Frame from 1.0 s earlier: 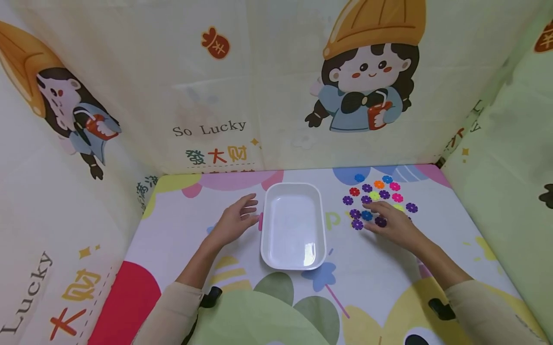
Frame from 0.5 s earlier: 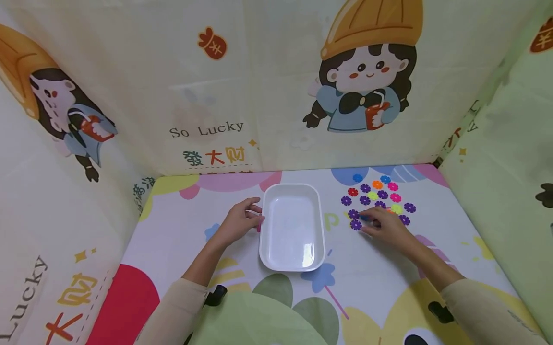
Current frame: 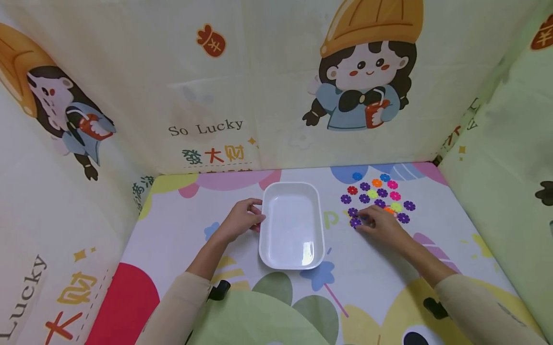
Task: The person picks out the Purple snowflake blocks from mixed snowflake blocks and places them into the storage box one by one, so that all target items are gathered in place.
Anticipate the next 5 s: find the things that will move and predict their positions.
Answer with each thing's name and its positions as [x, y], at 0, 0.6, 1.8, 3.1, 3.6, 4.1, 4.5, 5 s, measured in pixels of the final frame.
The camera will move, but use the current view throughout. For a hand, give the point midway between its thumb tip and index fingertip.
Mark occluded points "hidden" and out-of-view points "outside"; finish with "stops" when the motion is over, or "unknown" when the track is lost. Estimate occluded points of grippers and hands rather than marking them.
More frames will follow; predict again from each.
purple snowflake block: [355, 222] [355, 221] [350, 219] [298, 224] [284, 233] [278, 245] [277, 248] [276, 252]
right hand: [359, 224] [355, 223] [351, 221] [298, 226] [283, 233] [277, 245] [275, 248] [275, 252]

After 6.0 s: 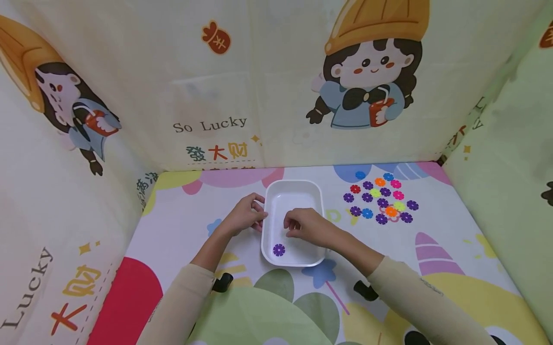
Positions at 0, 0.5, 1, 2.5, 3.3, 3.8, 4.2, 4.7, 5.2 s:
purple snowflake block: [355, 211] [355, 211] hidden [354, 209] [351, 209] [341, 205] [322, 205] [302, 210] [285, 223]
right hand: [285, 235] [309, 219] [344, 203] [355, 211] [352, 210] [341, 205] [323, 206] [301, 212] [284, 223]

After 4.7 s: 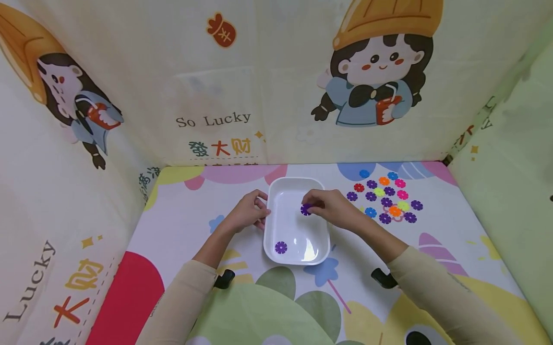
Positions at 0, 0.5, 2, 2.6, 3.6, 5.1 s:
purple snowflake block: [306, 209] [288, 221] [280, 231] stops
right hand: [304, 210] [287, 221] [279, 232] [281, 228] [309, 216] [383, 216]

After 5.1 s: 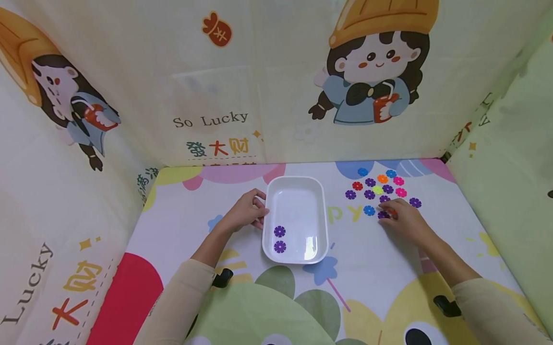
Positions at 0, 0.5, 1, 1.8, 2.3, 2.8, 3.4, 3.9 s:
purple snowflake block: [383, 216] [383, 215] [384, 215] [378, 212] [357, 209] [334, 205] [306, 203] [291, 206]
right hand: [382, 214] [383, 217] [384, 218] [379, 214] [359, 211] [333, 206] [305, 204] [290, 207]

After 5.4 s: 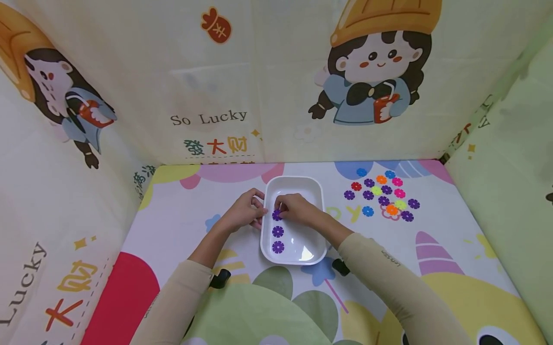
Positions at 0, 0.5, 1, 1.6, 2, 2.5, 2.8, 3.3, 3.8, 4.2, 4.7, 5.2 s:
right hand: [276, 215] [276, 216] [276, 214] [283, 210] [297, 208] [323, 206] [339, 202] [351, 196] stops

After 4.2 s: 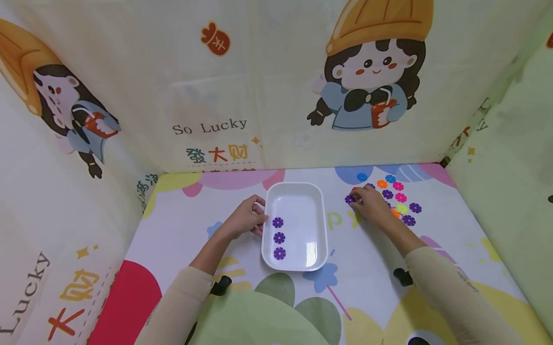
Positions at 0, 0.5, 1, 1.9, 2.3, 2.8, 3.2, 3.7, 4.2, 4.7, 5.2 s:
purple snowflake block: [350, 199] [350, 200] [350, 199] [330, 186] [314, 185] [297, 194] [288, 201] [284, 207] [281, 206] stops
right hand: [351, 201] [352, 200] [352, 199] [332, 185] [317, 185] [298, 193] [287, 200] [283, 205] stops

